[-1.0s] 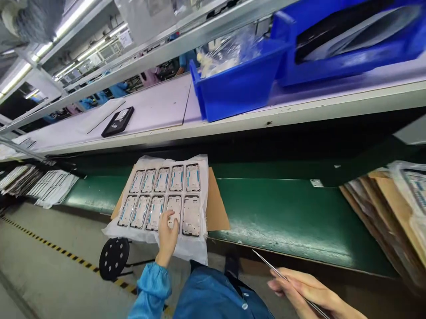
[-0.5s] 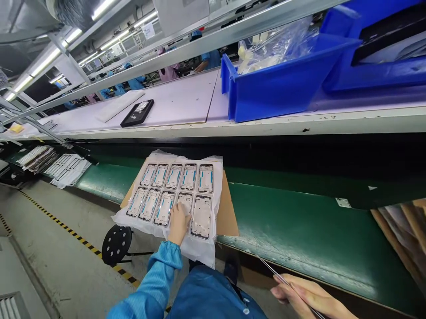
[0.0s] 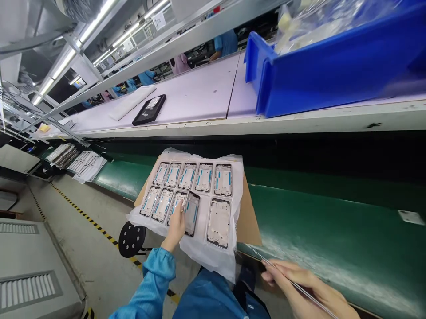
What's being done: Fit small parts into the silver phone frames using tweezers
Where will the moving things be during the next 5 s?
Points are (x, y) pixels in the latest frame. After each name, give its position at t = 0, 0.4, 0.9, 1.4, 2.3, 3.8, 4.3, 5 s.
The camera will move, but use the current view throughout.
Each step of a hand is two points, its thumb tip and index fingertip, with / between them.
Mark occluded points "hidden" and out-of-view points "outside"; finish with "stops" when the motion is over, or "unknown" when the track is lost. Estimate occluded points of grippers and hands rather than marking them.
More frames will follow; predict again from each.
metal tweezers: (293, 283) (225, 201) (215, 199) (214, 200) (213, 201) (212, 202) (213, 202) (218, 197)
silver phone frame: (190, 214) (200, 215) stops
left hand: (187, 212)/(186, 200) (193, 208)/(195, 201) (198, 205)/(199, 195) (199, 206)/(200, 198) (197, 206)/(201, 197) (196, 206)/(201, 198) (196, 205)/(201, 198) (198, 203)/(199, 195)
right hand: (260, 256)/(262, 264) (209, 196)/(213, 204) (204, 196)/(206, 202) (203, 197)/(205, 202) (202, 198)/(204, 202) (202, 199)/(203, 202) (202, 199)/(202, 202) (203, 195)/(207, 200)

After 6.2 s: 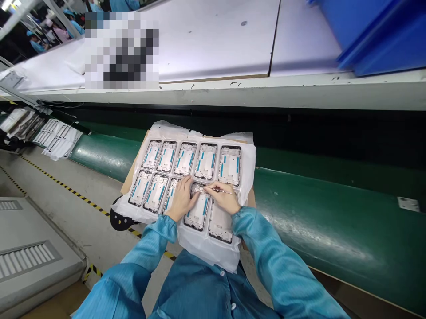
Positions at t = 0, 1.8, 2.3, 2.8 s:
metal tweezers: (218, 191) hidden hidden (346, 309)
silver phone frame: (222, 218) (222, 218) (226, 218) (231, 219)
right hand: (204, 187)/(207, 191) (266, 221)/(270, 229) unknown

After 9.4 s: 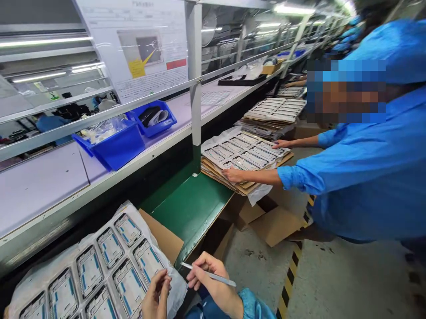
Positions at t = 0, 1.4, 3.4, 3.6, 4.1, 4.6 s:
metal tweezers: (209, 275) (191, 278) (216, 197) (202, 197) (157, 233) (151, 241)
left hand: (167, 280)/(167, 275) (151, 294)/(155, 299) (184, 219)/(178, 230) (159, 266)/(154, 281) (146, 269)/(140, 265) (149, 265)/(140, 259)
right hand: (192, 267)/(193, 273) (175, 294)/(172, 290) (209, 201)/(214, 203) (194, 208)/(199, 207) (147, 246)/(154, 245) (143, 251)/(147, 251)

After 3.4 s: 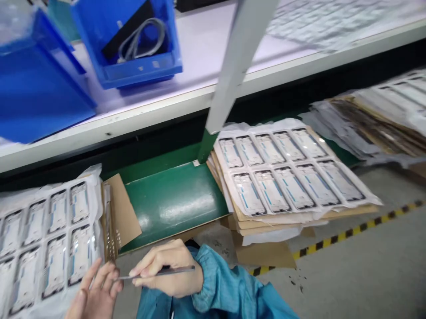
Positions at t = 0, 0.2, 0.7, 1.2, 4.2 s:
metal tweezers: (157, 274) (135, 258) (96, 229) (96, 225) (131, 235)
left hand: (86, 277)/(99, 260) (37, 308)/(39, 306) (80, 250)/(80, 240) (90, 243)/(87, 230) outside
right hand: (129, 287)/(145, 284) (109, 271)/(117, 275) (79, 238)/(91, 237) (84, 231)/(91, 232) (119, 234)/(130, 240)

